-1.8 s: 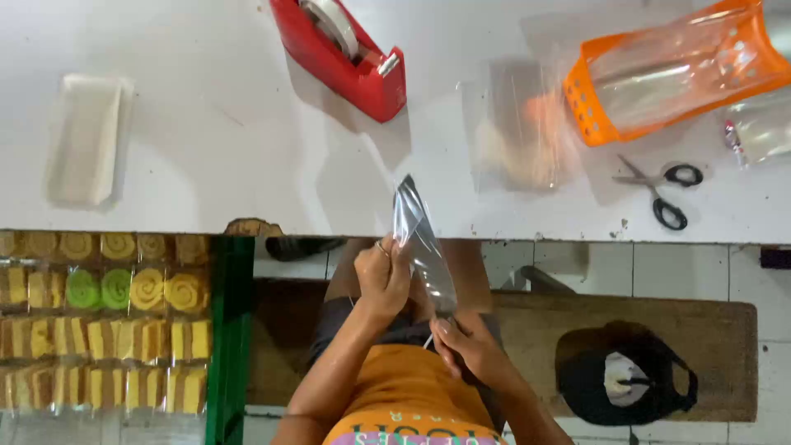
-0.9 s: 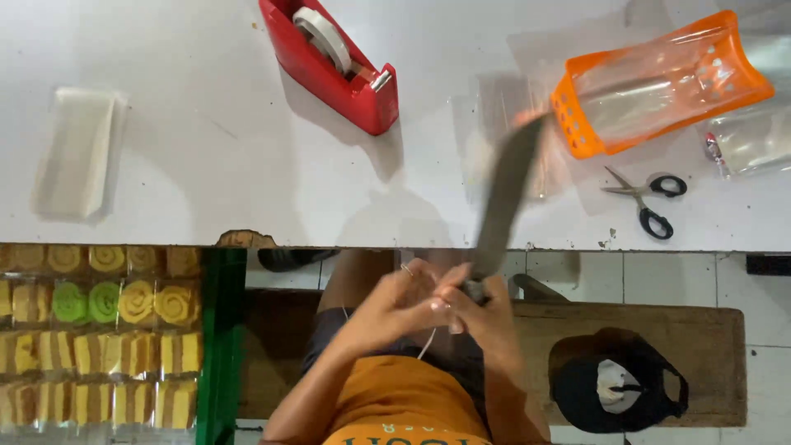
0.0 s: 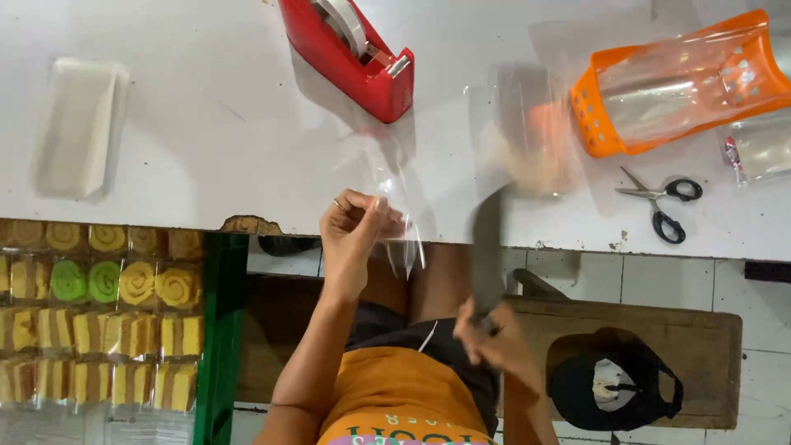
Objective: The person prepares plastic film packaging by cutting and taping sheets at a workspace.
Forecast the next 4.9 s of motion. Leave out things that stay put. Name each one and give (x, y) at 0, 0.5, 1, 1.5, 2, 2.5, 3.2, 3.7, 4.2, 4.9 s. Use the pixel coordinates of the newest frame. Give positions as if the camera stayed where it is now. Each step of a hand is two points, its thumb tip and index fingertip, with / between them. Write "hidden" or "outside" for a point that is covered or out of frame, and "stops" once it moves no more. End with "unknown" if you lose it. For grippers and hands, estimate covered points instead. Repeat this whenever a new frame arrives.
large knife with dark handle: (487, 284) (454, 308) (439, 273) (427, 263) (442, 279) (447, 265) (476, 293) (479, 305) (453, 277) (497, 303)
clear plastic bag: (389, 210) (381, 196) (438, 242) (404, 214) (402, 197) (404, 204) (418, 207) (411, 208) (410, 202) (412, 210)
left hand: (381, 199)/(380, 213) (386, 205)/(381, 212) (429, 239)/(420, 262) (425, 210)/(399, 160) (423, 208)/(413, 161) (425, 225)/(418, 174) (436, 227)/(445, 184) (420, 229)/(436, 185) (431, 248)/(439, 191) (417, 242)/(443, 206)
right hand: (456, 322)/(460, 336) (450, 350)/(458, 361) (434, 314)/(433, 332) (421, 292)/(416, 313) (437, 308)/(437, 329) (443, 290)/(438, 312) (473, 319)/(472, 338) (484, 330)/(475, 347) (459, 308)/(454, 323) (501, 326)/(495, 347)

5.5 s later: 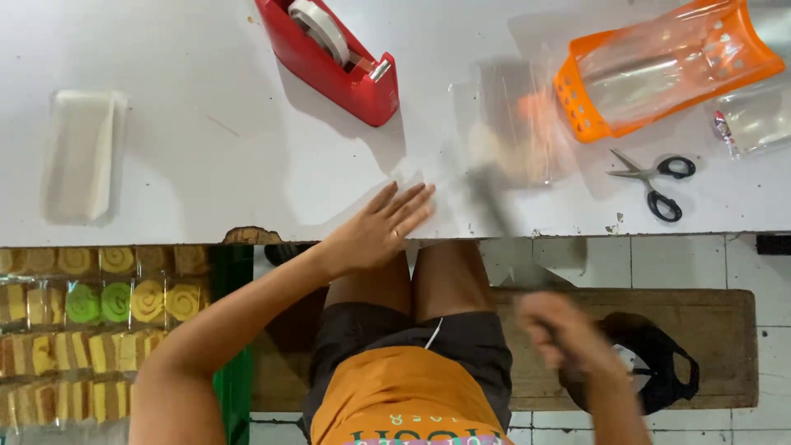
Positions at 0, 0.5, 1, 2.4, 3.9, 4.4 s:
large knife with dark handle: (522, 262) (608, 274) (597, 275) (474, 243) (464, 294) (465, 301)
clear plastic bag: (408, 210) (417, 207) (513, 122) hidden hidden hidden
clear plastic bag: hidden hidden hidden (337, 172) (372, 169) (377, 165)
left hand: (402, 230)/(432, 205) (427, 206)/(426, 210) (509, 108)/(488, 67) (329, 186)/(317, 150) (403, 182)/(390, 197) (399, 195)/(392, 148)
right hand: (536, 296)/(540, 315) (597, 307)/(577, 316) (579, 307)/(553, 313) (463, 289)/(453, 296) (463, 335)/(459, 337) (470, 342)/(463, 345)

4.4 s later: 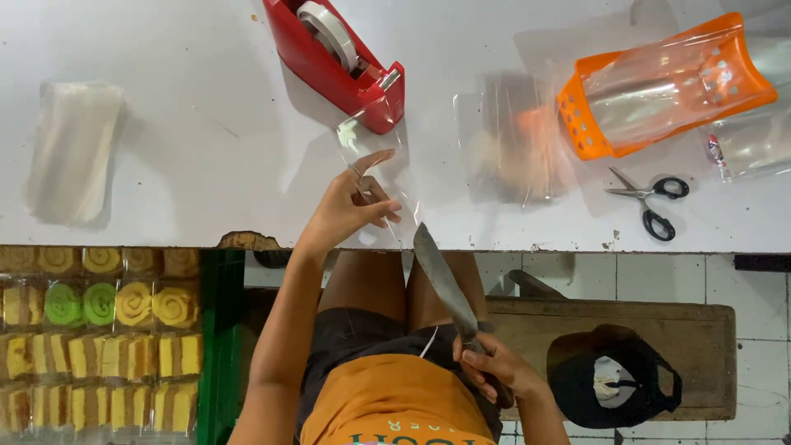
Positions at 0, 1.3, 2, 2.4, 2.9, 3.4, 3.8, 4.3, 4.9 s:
large knife with dark handle: (460, 311) (443, 292) (460, 293) (482, 314) (514, 304) (436, 311) (452, 280) (434, 282) (447, 288)
clear plastic bag: (379, 173) (390, 214) (392, 219) (395, 223) (336, 189) (358, 183) (410, 207) (383, 210) (384, 211)
left hand: (401, 205)/(394, 157) (420, 233)/(406, 187) (410, 268)/(411, 215) (351, 251)/(386, 220) (334, 199)/(331, 185) (381, 185)/(371, 172) (409, 227)/(412, 199) (399, 217)/(375, 172) (404, 217)/(394, 172)
right hand: (464, 353)/(456, 356) (442, 322)/(442, 334) (460, 322)/(459, 335) (487, 348)/(486, 359) (512, 351)/(508, 357) (449, 352)/(456, 365) (454, 325)/(456, 337) (435, 309)/(428, 326) (448, 316)/(444, 328)

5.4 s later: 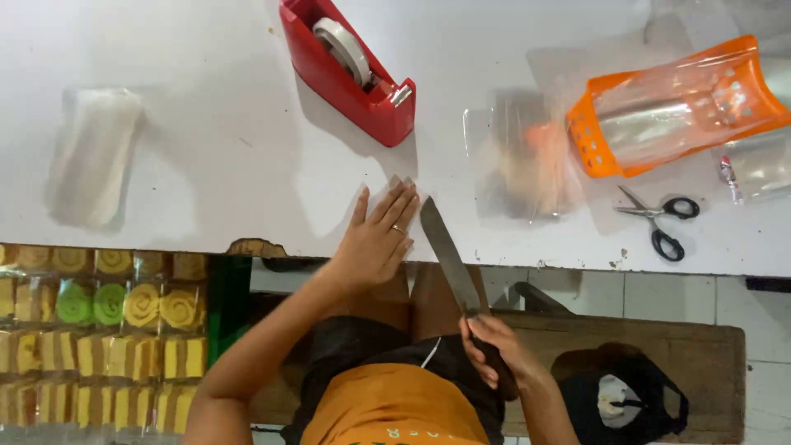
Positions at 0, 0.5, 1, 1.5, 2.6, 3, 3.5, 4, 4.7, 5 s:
large knife with dark handle: (465, 294) (466, 298) (484, 322) (470, 312) (536, 298) (617, 330) (590, 325) (560, 304) (530, 281) (514, 277)
clear plastic bag: (395, 225) (415, 236) (408, 228) (401, 237) (413, 235) (420, 230) (512, 154) (520, 159) stops
clear plastic bag: hidden hidden hidden hidden hidden hidden hidden hidden (69, 153) (99, 164)
left hand: (411, 242)/(418, 199) (437, 259)/(430, 211) (421, 273)/(426, 223) (402, 276)/(426, 235) (402, 248)/(425, 217) (417, 241)/(434, 235) (509, 141)/(510, 132) (299, 158)/(269, 133) (69, 172)/(66, 157) (91, 193)/(92, 164)
right hand: (466, 323)/(465, 337) (464, 326)/(460, 342) (487, 349)/(484, 364) (473, 339)/(471, 352) (528, 341)/(536, 358) (603, 366)/(587, 375) (569, 359)/(550, 362) (538, 338)/(524, 346) (511, 324)/(500, 323) (496, 323)/(485, 326)

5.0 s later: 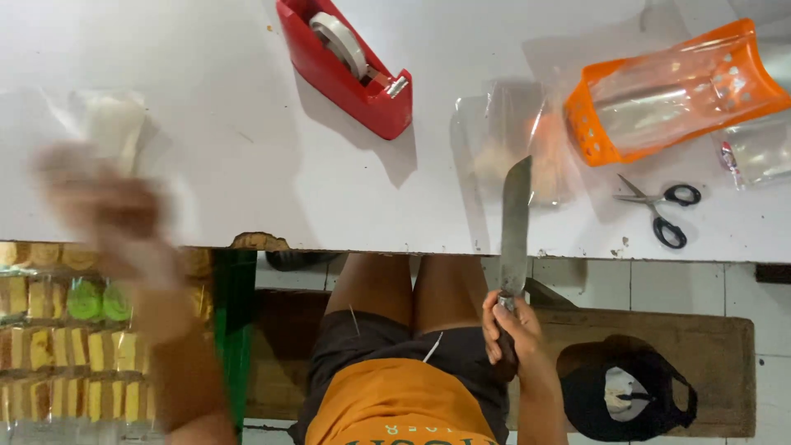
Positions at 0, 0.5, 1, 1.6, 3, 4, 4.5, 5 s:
large knife with dark handle: (513, 262) (484, 298) (482, 308) (459, 322) (470, 267) (459, 305) (453, 277) (437, 287)
clear plastic bag: (105, 155) (393, 189) (394, 191) (387, 191) (378, 191) (362, 175) (437, 235) (423, 218)
left hand: (97, 182)/(98, 155) (393, 170)/(401, 181) (401, 177)/(382, 167) (393, 179)/(385, 161) (361, 200)/(390, 213) (403, 210)/(386, 175) (439, 284)/(443, 263) (411, 250)/(406, 258)
right hand: (496, 307)/(485, 312) (474, 343)/(467, 341) (474, 356)/(470, 355) (465, 364)/(455, 374) (452, 311)/(446, 318) (459, 348)/(455, 353) (450, 322)/(443, 332) (438, 325)/(430, 338)

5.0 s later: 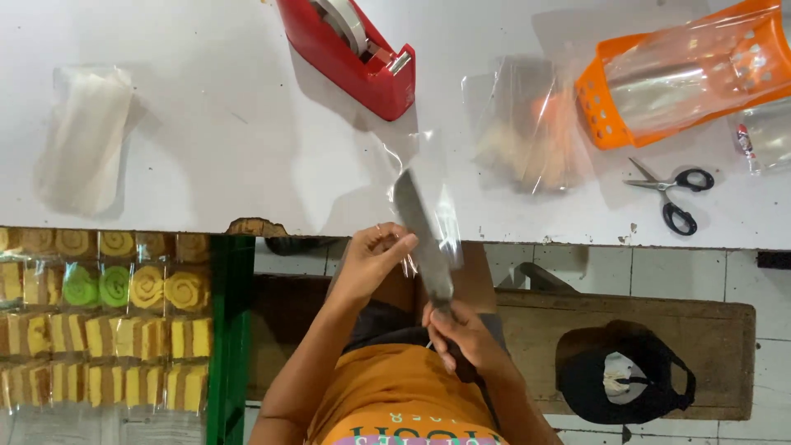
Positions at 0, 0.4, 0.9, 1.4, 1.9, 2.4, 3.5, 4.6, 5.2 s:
large knife with dark handle: (436, 274) (446, 265) (416, 272) (422, 269) (433, 261) (451, 277) (461, 303) (449, 251) (428, 257)
clear plastic bag: (423, 204) (433, 219) (386, 211) (377, 193) (379, 202) (394, 205) (360, 115) (427, 215) (399, 207)
left hand: (410, 237)/(405, 245) (410, 241)/(416, 244) (398, 209)/(369, 162) (404, 205)/(383, 162) (408, 217)/(394, 173) (403, 252)/(403, 210) (359, 145)/(348, 147) (396, 208)/(379, 171) (413, 212)/(403, 169)
right hand: (437, 313)/(429, 326) (443, 307)/(434, 317) (417, 301)/(409, 319) (425, 297)/(419, 313) (437, 284)/(433, 301) (452, 302)/(448, 321) (475, 347)/(469, 358) (454, 291)/(440, 307) (427, 279)/(414, 292)

